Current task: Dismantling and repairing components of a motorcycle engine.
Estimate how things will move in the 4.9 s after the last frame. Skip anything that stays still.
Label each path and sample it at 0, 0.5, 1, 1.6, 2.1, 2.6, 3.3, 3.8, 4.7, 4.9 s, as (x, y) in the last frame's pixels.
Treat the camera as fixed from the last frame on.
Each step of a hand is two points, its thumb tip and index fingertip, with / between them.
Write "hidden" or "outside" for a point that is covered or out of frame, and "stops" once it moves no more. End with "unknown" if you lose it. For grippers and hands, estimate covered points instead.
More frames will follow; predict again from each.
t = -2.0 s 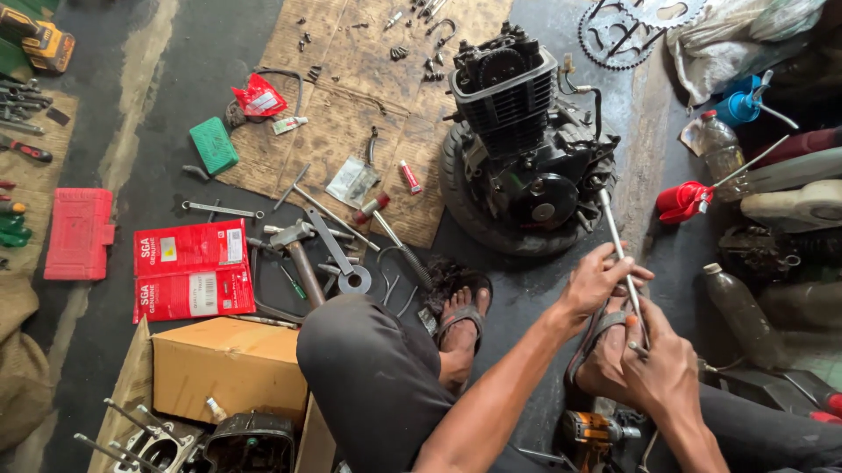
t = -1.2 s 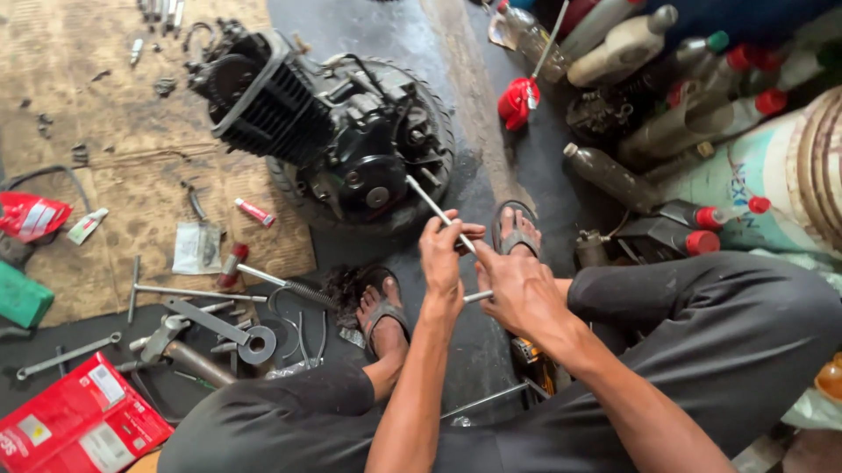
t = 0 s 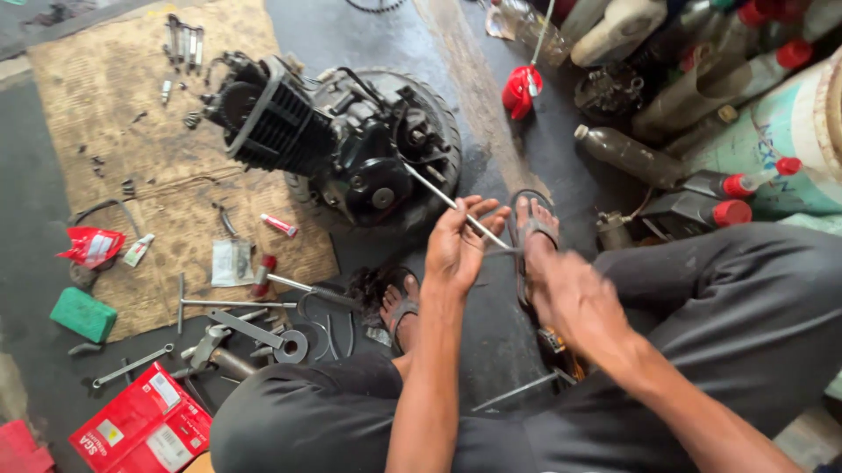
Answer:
silver T-handle socket wrench: (467, 217) (458, 216) (453, 220) (465, 224) (459, 221) (474, 214) (461, 210) (461, 210) (445, 193) (443, 193)
left hand: (457, 202)/(477, 201) (459, 204)/(471, 201) (464, 208)/(474, 208) (463, 205)/(475, 207) (473, 206)/(486, 209) (476, 201)/(491, 210) (429, 191)/(477, 193) (439, 190)/(480, 192) (442, 186)/(473, 181) (441, 187)/(473, 181)
right hand: (533, 289)/(523, 252) (517, 284)/(507, 234) (503, 306)/(487, 273) (493, 290)/(499, 258) (498, 292)/(491, 252) (526, 255)/(542, 259) (480, 250)/(450, 216) (470, 236)/(449, 216) (476, 244)/(474, 218) (468, 237)/(471, 222)

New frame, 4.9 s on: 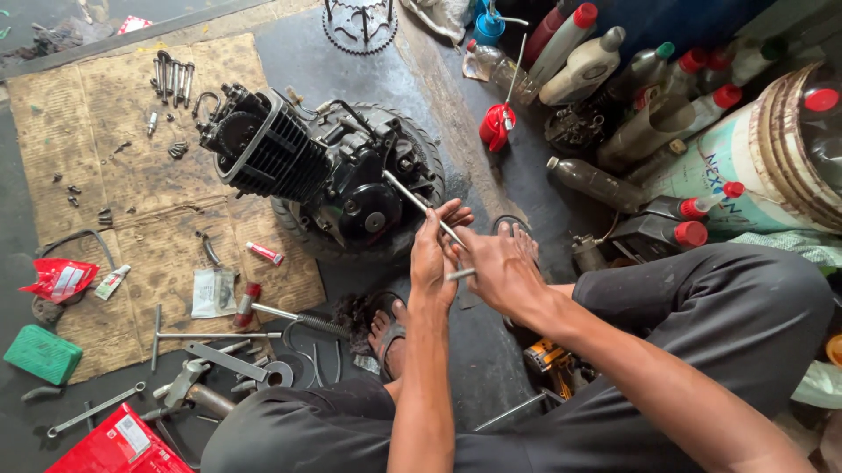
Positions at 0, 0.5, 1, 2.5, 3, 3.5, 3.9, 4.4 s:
left hand: (429, 210)/(458, 203) (439, 210)/(465, 198) (441, 210)/(455, 201) (448, 226)/(458, 221) (445, 217)/(459, 215) (449, 214)/(462, 213) (450, 220)/(458, 221) (438, 217)/(453, 219)
right hand: (460, 252)/(461, 238) (507, 232)/(521, 178) (525, 280)/(512, 214) (490, 288)/(461, 233) (486, 303)/(486, 296) (495, 252)/(488, 205) (485, 296)/(459, 255) (483, 308)/(476, 290)

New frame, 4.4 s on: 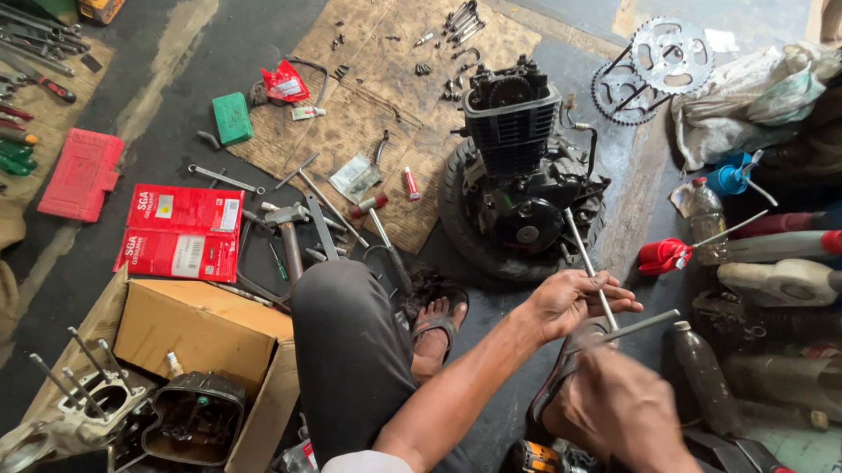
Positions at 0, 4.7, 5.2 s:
silver T-handle socket wrench: (593, 276) (658, 297) (610, 277)
left hand: (601, 274)/(613, 286) (663, 255)/(664, 261) (618, 274)/(625, 280)

